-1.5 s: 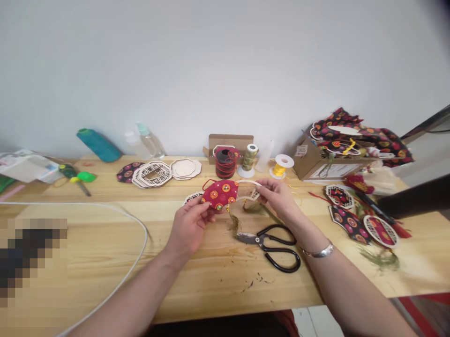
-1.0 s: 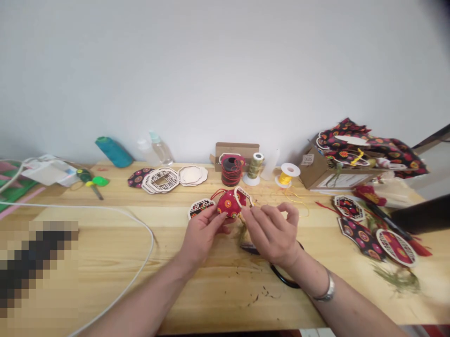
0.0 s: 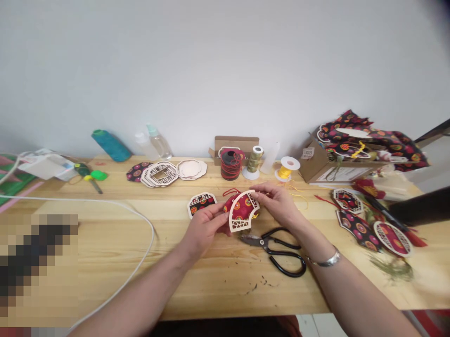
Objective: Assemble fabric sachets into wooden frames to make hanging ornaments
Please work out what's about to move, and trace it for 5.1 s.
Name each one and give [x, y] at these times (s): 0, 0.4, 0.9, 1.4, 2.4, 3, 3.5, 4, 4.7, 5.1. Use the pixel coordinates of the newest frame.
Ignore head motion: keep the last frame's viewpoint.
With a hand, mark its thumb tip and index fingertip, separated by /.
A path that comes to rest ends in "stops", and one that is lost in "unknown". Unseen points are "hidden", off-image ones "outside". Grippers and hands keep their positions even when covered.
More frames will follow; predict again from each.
red patterned sachet with green tassel: [239, 210] [233, 200] [231, 201] [237, 202] [237, 202] [236, 202] [236, 201] [236, 200] [235, 199] [241, 208]
fan-shaped wooden frame: [242, 210] [266, 182] [250, 193] [239, 203] [238, 202] [237, 202] [236, 202] [236, 200] [236, 199] [242, 208]
left hand: [235, 212]/[238, 203] [229, 208]/[228, 206] [228, 207]/[227, 205] [231, 208]/[233, 204] [231, 211]/[235, 202] [232, 209]/[234, 206] [231, 207]/[231, 205] [227, 206]/[228, 206] [228, 206]/[229, 203] [232, 213]/[234, 209]
right hand: [250, 193]/[249, 191] [276, 175]/[278, 185] [265, 185]/[266, 192] [256, 193]/[258, 198] [252, 193]/[254, 196] [252, 193]/[254, 195] [252, 192]/[253, 195] [252, 192]/[254, 195] [251, 186]/[251, 195] [247, 206]/[246, 206]

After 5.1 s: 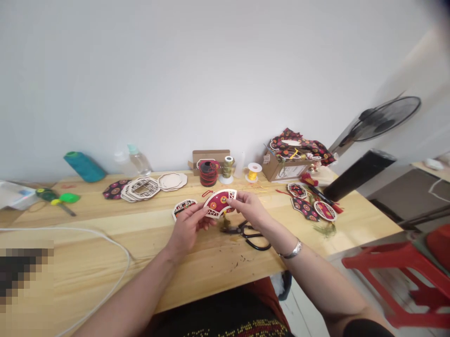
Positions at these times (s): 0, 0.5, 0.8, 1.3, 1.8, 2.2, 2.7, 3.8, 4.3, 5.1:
red patterned sachet with green tassel: [219, 203] [219, 204] [217, 203] [217, 202] [194, 189] [210, 200] [215, 203] [196, 199] [213, 207] [216, 215]
fan-shaped wooden frame: [220, 203] [220, 204] [218, 202] [217, 200] [194, 186] [212, 195] [218, 198] [218, 204] [216, 200] [216, 200]
dark floral fan-shaped sachet: [304, 209] [299, 203] [300, 203] [280, 200] [221, 189] [211, 193] stops
left hand: [212, 208]/[214, 206] [210, 207]/[211, 209] [209, 206]/[210, 207] [209, 205]/[209, 206] [185, 195]/[185, 197] [202, 202]/[203, 206] [207, 201]/[209, 210] [183, 194]/[187, 199] [204, 201]/[207, 201] [208, 205]/[212, 209]
right hand: [223, 199]/[223, 202] [296, 208]/[299, 201] [301, 208]/[305, 201] [276, 206]/[275, 197] [218, 192]/[215, 188] [227, 182]/[223, 189] [230, 192]/[232, 200] [227, 198]/[231, 205] [225, 196]/[225, 206] [223, 204]/[226, 208]

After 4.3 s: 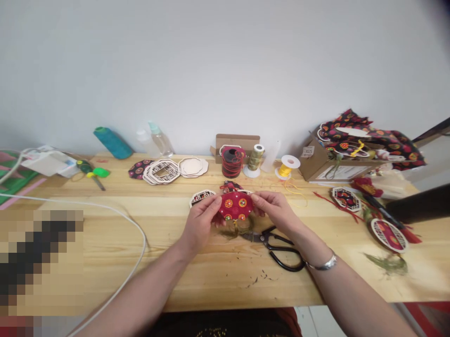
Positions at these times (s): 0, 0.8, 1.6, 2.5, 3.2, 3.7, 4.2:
red patterned sachet with green tassel: [235, 206] [237, 216] [317, 286] [298, 272] [301, 281] [295, 273] [289, 274]
plain wooden plate: [192, 167] [192, 167] [192, 167] [192, 155] [198, 167] [198, 167] hidden
wooden lattice frame: [165, 171] [165, 171] [165, 171] [165, 171] [164, 171] [186, 162] [189, 165]
left hand: [224, 199]/[228, 198] [228, 203]/[232, 207] [210, 171]/[187, 154] [204, 158]/[193, 156] [175, 182]/[154, 161] [184, 170]/[157, 150] [172, 179]/[150, 163]
right hand: [250, 196]/[249, 206] [247, 205]/[250, 209] [300, 252]/[290, 254] [288, 235]/[279, 236] [291, 240]/[281, 241] [289, 237]/[279, 238] [285, 237]/[276, 238]

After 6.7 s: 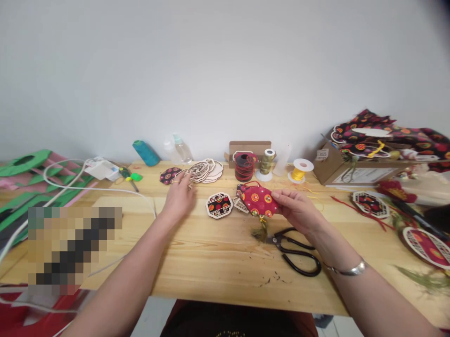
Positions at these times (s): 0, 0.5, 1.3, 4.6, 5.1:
left hand: [193, 187]/[191, 173] [198, 184]/[188, 171] [251, 198]/[252, 196] unknown

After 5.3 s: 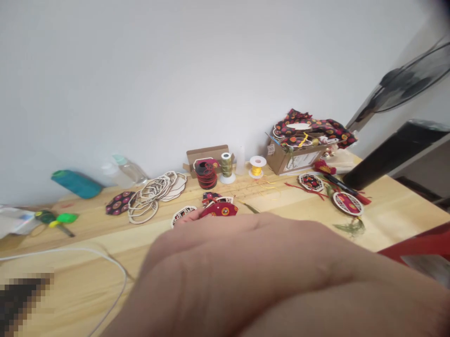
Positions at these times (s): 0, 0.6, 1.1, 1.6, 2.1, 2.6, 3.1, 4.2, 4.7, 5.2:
red patterned sachet with green tassel: hidden [215, 213] [218, 214] [216, 209] [217, 210] [218, 210] [210, 205] [211, 207] stops
oval framed red ornament with tassel: [347, 203] [347, 203] [347, 203] [347, 203] [347, 203] [347, 203] [343, 202] [315, 176] [319, 168] [312, 179]
octagonal framed dark floral sachet: [311, 183] [311, 183] [311, 183] [311, 183] [305, 180] [298, 184] [294, 190] stops
short red cord: [304, 189] [304, 189] [304, 189] [304, 189] [304, 189] [289, 185] [302, 201] stops

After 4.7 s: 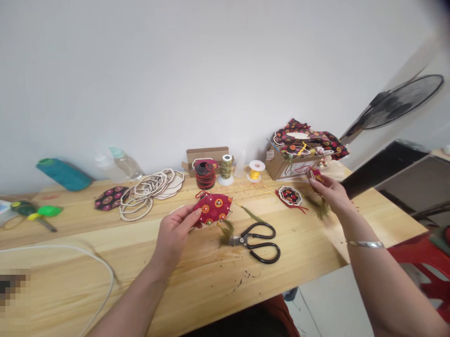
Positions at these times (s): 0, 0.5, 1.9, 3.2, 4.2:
red patterned sachet with green tassel: [212, 209] [213, 209] [214, 209] [211, 215] [204, 231]
oval framed red ornament with tassel: [316, 177] [308, 187] hidden [306, 189] [306, 189]
octagonal framed dark floral sachet: [290, 196] [290, 196] [311, 187] [241, 190] [212, 208]
left hand: [202, 210]/[203, 205] [202, 209]/[204, 206] [204, 210]/[205, 206] [206, 212]/[204, 201] [210, 212]/[211, 209]
right hand: [309, 179]/[313, 175] [296, 189]/[308, 180] [302, 190]/[310, 180] [238, 205]/[234, 179] [214, 223]/[216, 183]

